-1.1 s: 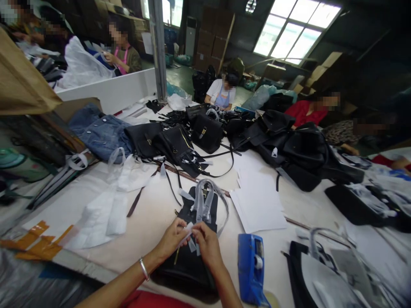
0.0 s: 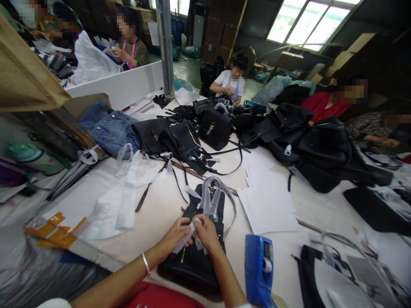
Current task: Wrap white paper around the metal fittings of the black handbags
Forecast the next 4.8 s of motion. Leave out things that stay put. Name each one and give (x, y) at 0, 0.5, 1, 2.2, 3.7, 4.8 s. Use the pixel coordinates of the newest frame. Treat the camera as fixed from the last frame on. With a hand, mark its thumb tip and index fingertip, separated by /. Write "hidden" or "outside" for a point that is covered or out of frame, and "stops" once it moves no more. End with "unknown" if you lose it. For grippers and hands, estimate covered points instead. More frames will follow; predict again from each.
black handbag with gold zipper: (198, 240) (201, 245) (201, 244) (200, 251) (203, 242) (197, 244)
white wrapping paper: (185, 238) (183, 232) (179, 232) (183, 232) (184, 237) (178, 235)
left hand: (191, 225)/(191, 224) (180, 234)/(188, 237) (189, 242)/(189, 243) (192, 246)/(190, 244) (187, 233)/(186, 240) (183, 226)/(177, 235)
right hand: (195, 219)/(193, 221) (185, 237)/(185, 230) (175, 257)/(187, 232) outside (189, 238)/(196, 228) (223, 232)/(225, 239)

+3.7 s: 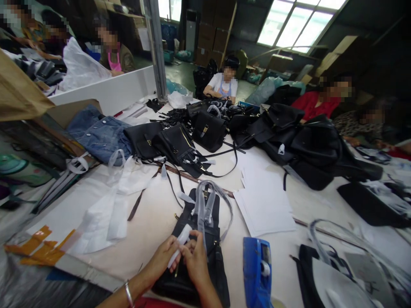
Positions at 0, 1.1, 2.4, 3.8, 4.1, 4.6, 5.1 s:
black handbag with gold zipper: (199, 248) (195, 244) (201, 238) (198, 233) (197, 231) (197, 234) (199, 250)
white wrapping paper: hidden hidden hidden (241, 200) (240, 197) (247, 200) (229, 241)
left hand: (181, 240)/(180, 248) (177, 233)/(171, 243) (231, 243)/(232, 247) (221, 238)/(225, 252) (221, 239)/(225, 252) (220, 236)/(223, 243) (225, 244)/(228, 247)
right hand: (184, 245)/(191, 234) (219, 236)/(222, 244) (234, 226)/(231, 224) (244, 214)/(245, 214) (241, 205)/(242, 201) (256, 206)/(254, 204) (239, 247)/(235, 244)

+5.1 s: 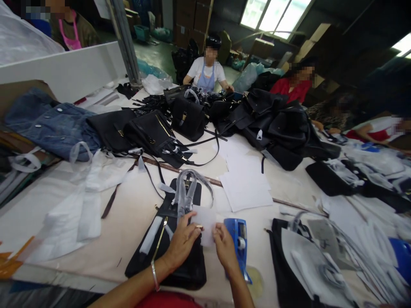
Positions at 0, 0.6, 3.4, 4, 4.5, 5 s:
black handbag with gold zipper: (173, 238) (178, 245) (166, 234) (177, 241) stops
white wrapping paper: (205, 225) (192, 244) hidden (210, 244) (214, 239) (217, 235)
left hand: (199, 228)/(203, 230) (194, 230)/(188, 212) (194, 224)/(198, 222) (219, 239)/(219, 240) (218, 235)/(218, 242) (217, 236)/(216, 237)
right hand: (215, 228)/(212, 227) (205, 248)/(202, 238) (195, 220)/(196, 212) (217, 231)/(220, 237) (218, 232)/(218, 236) (221, 231)/(224, 238)

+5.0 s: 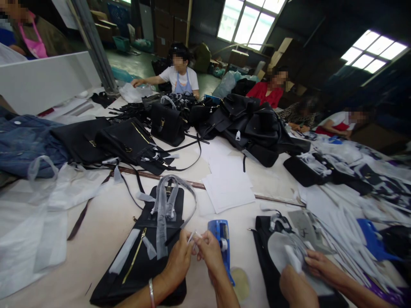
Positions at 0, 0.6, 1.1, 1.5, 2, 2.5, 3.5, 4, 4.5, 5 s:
white wrapping paper: (194, 239) (197, 243) (188, 257) (184, 258) (181, 261) (182, 260) (183, 256) stops
left hand: (194, 240)/(194, 241) (195, 253)/(202, 243) (198, 242)/(197, 247) (196, 244)/(195, 248) (192, 246)/(191, 251) (193, 246)/(192, 249) (192, 243)/(192, 242) (190, 237)/(194, 236) (186, 245)/(191, 255) (183, 253)/(189, 257)
right hand: (197, 235)/(202, 242) (199, 238)/(202, 243) (197, 240)/(198, 243) (232, 267)/(232, 272) (233, 283)/(234, 295) (231, 291)/(232, 306) (198, 243)/(198, 229) (197, 238)/(197, 232) (198, 237)/(198, 232) (189, 256)/(189, 247)

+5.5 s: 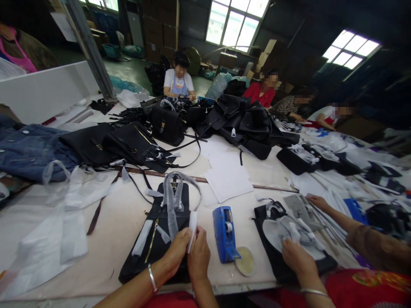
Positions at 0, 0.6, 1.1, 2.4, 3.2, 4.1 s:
white wrapping paper: (192, 230) (189, 231) (189, 231) (198, 238) (197, 236) (196, 234)
left hand: (193, 231)/(196, 237) (195, 233)/(195, 233) (197, 236)/(196, 233) (203, 242)/(200, 243) (202, 241)/(200, 243) (198, 242)/(199, 240)
right hand: (194, 234)/(195, 228) (194, 237)/(192, 225) (192, 247)/(195, 226) (238, 249)/(236, 255) (239, 260)/(239, 268) (202, 238)/(196, 238)

